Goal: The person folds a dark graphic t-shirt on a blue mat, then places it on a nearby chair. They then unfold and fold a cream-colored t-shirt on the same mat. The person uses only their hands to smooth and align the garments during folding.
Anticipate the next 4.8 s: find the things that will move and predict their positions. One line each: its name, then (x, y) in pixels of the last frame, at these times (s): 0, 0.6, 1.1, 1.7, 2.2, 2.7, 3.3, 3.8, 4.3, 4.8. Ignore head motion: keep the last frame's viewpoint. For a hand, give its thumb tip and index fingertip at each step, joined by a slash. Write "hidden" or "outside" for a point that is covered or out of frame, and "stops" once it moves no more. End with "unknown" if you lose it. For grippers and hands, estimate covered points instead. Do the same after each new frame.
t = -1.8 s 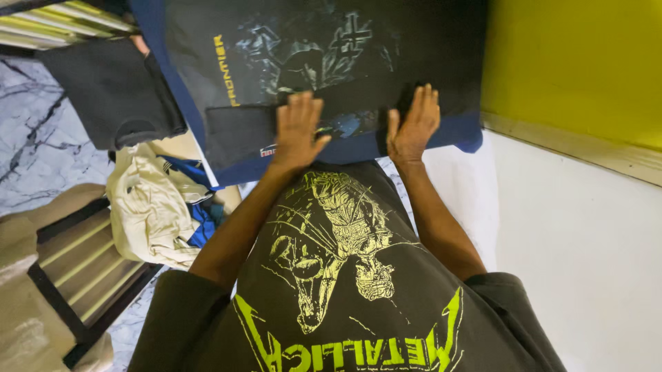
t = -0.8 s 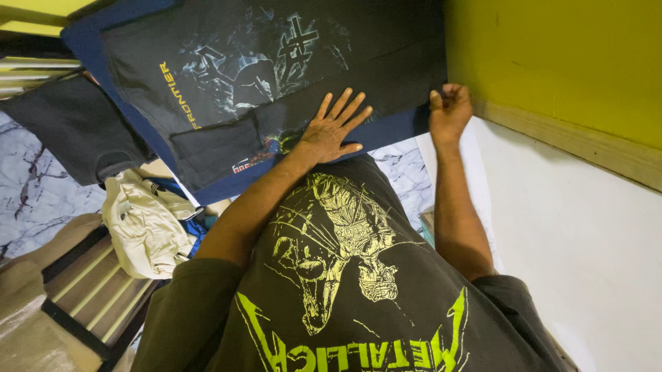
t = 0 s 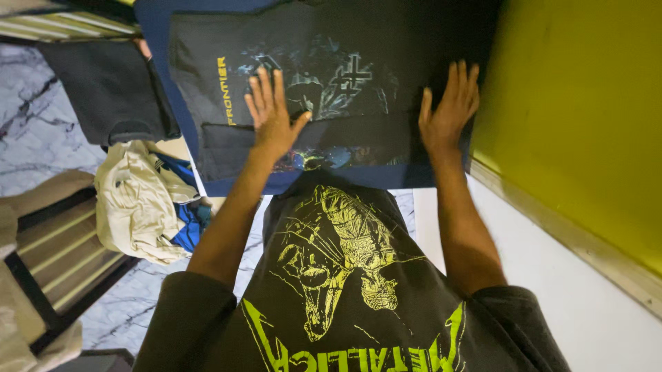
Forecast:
dark graphic t-shirt: (323, 88) (332, 91) (331, 81) (326, 85) (319, 109) (334, 107) (334, 106) (327, 104) (316, 107) (314, 108)
left hand: (314, 116)/(278, 72) (314, 124)/(275, 68) (246, 40)/(210, 14) (217, 28)/(205, 16) (225, 119)/(215, 104) (236, 59)/(224, 49) (274, 72)/(277, 46) (239, 70)/(236, 39) (238, 131)/(229, 132) (221, 141)/(207, 133)
right hand: (429, 91)/(455, 68) (382, 21)/outside (366, 42)/(365, 35) (372, 29)/(373, 22) (365, 98)/(360, 87) (414, 77)/(411, 64) (414, 77)/(415, 61) (415, 74)/(414, 60) (444, 73)/(440, 61) (442, 84)/(437, 75)

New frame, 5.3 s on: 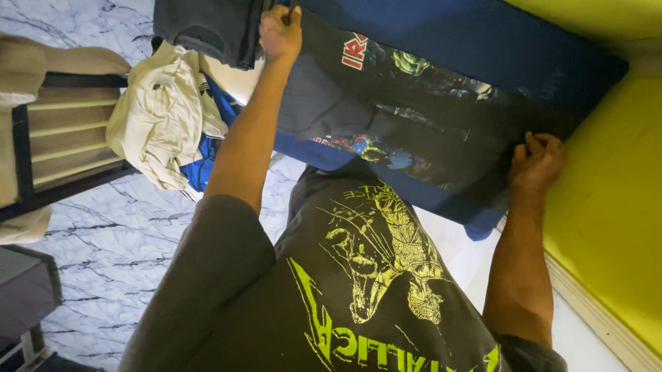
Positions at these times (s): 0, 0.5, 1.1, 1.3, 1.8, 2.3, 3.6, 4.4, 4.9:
dark graphic t-shirt: (412, 119) (409, 125) (417, 125) (411, 125) (412, 126) (426, 130) (439, 131) (436, 130) (429, 122)
left hand: (299, 9)/(290, 16) (401, 132)/(414, 112) (387, 110)/(395, 103) (379, 125)/(386, 117) (387, 129)/(393, 113) (383, 124)/(390, 101) (342, 153)/(326, 161) (339, 79)/(340, 56) (336, 22)/(330, 15)
right hand: (522, 148)/(534, 137) (516, 157)/(527, 143) (538, 161)/(544, 154) (524, 170)/(528, 164) (506, 175)/(516, 164) (503, 167)/(514, 156) (391, 138)/(393, 146) (387, 125)/(402, 112) (429, 79)/(436, 66)

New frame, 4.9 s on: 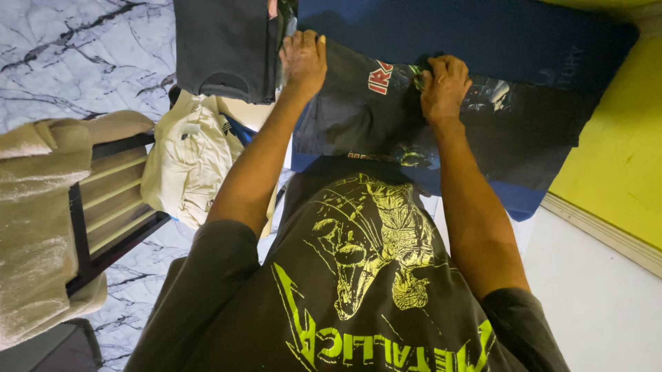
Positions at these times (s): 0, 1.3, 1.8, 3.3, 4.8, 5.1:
dark graphic t-shirt: (434, 119) (439, 139) (433, 145) (433, 138) (432, 128) (432, 130)
left hand: (322, 40)/(315, 35) (321, 160)/(339, 146) (329, 138)/(332, 132) (317, 113)/(310, 92) (349, 144)/(347, 108) (361, 167)/(360, 133)
right hand: (426, 76)/(431, 62) (384, 170)/(372, 146) (365, 160)/(362, 137) (376, 149)/(378, 141) (360, 145)/(380, 112) (353, 163)/(382, 109)

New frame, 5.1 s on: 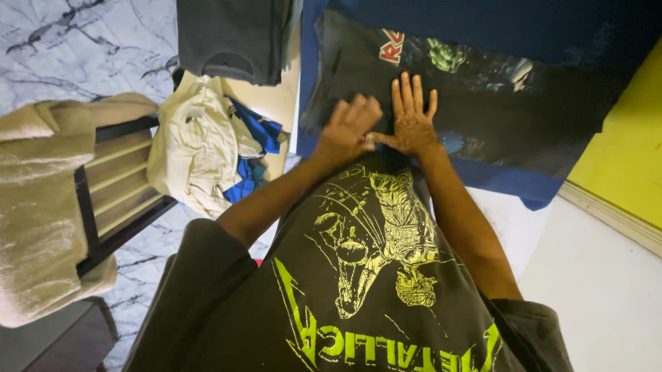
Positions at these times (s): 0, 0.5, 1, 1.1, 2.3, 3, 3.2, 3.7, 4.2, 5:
dark graphic t-shirt: (453, 101) (457, 93) (448, 82) (447, 80) (451, 89) (437, 94) (433, 94) (425, 97) (422, 104) (419, 117)
left hand: (377, 143)/(376, 107) (372, 131)/(371, 97) (365, 81)/(355, 44) (366, 75)/(357, 36) (368, 74)/(365, 14) (357, 75)/(338, 20) (354, 75)/(336, 22) (396, 106)/(402, 68) (383, 106)/(392, 90) (414, 146)/(413, 106)
right hand: (369, 139)/(399, 82) (381, 108)/(398, 71) (386, 99)/(394, 70) (389, 84)/(396, 58) (365, 63)/(385, 30) (415, 74)/(442, 45) (440, 76)/(478, 51) (508, 121)/(530, 98) (537, 138)/(553, 125) (528, 144)/(539, 152)

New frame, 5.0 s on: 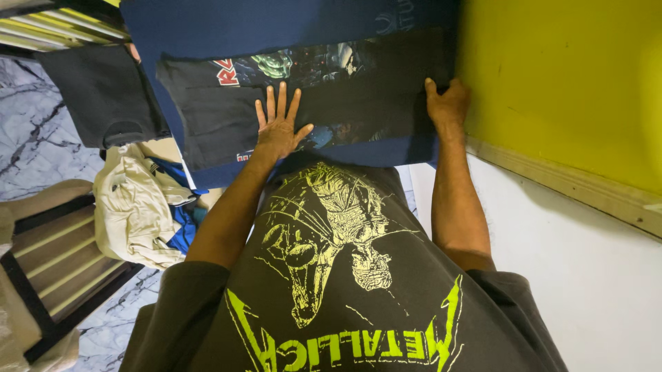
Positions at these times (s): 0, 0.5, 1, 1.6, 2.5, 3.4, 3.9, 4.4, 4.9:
dark graphic t-shirt: (308, 98) (307, 97) (306, 98) (308, 93) (306, 93) (304, 95) (302, 93) (300, 85) (290, 78)
left hand: (312, 127)/(296, 90) (313, 127)/(296, 89) (313, 127)/(296, 90) (311, 123)/(293, 85) (310, 124)/(293, 87) (311, 125)/(294, 88) (339, 118)/(317, 77) (418, 109)/(406, 66) (408, 55)/(390, 45)
right hand: (427, 83)/(444, 87) (432, 77)/(442, 76) (430, 83)/(437, 87) (433, 110)/(450, 116) (445, 103)/(454, 102) (435, 72)/(445, 95) (427, 70)/(436, 87) (422, 57)/(438, 63) (414, 46)/(416, 42)

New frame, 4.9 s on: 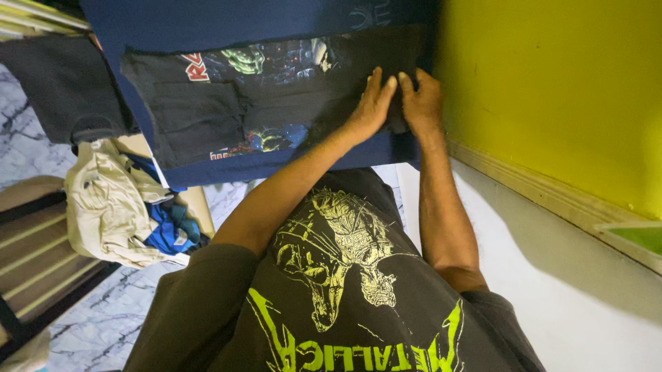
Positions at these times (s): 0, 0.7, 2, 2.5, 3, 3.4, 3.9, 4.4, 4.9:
dark graphic t-shirt: (275, 95) (248, 101) (268, 96) (266, 98) (270, 102) (273, 103) (272, 97) (269, 98) (266, 93)
left hand: (394, 83)/(378, 68) (316, 98)/(306, 82) (328, 138)/(321, 138) (323, 132)/(319, 138) (322, 140)/(308, 140) (319, 138)/(312, 144) (317, 135)/(306, 133) (339, 101)/(329, 67) (320, 56)/(311, 57)
right hand: (401, 75)/(402, 70) (334, 143)/(330, 127) (332, 64)/(315, 57) (336, 67)/(335, 36) (342, 103)/(359, 71) (340, 108)/(353, 75) (339, 103)/(354, 70) (340, 66)/(349, 35) (336, 65)/(344, 34)

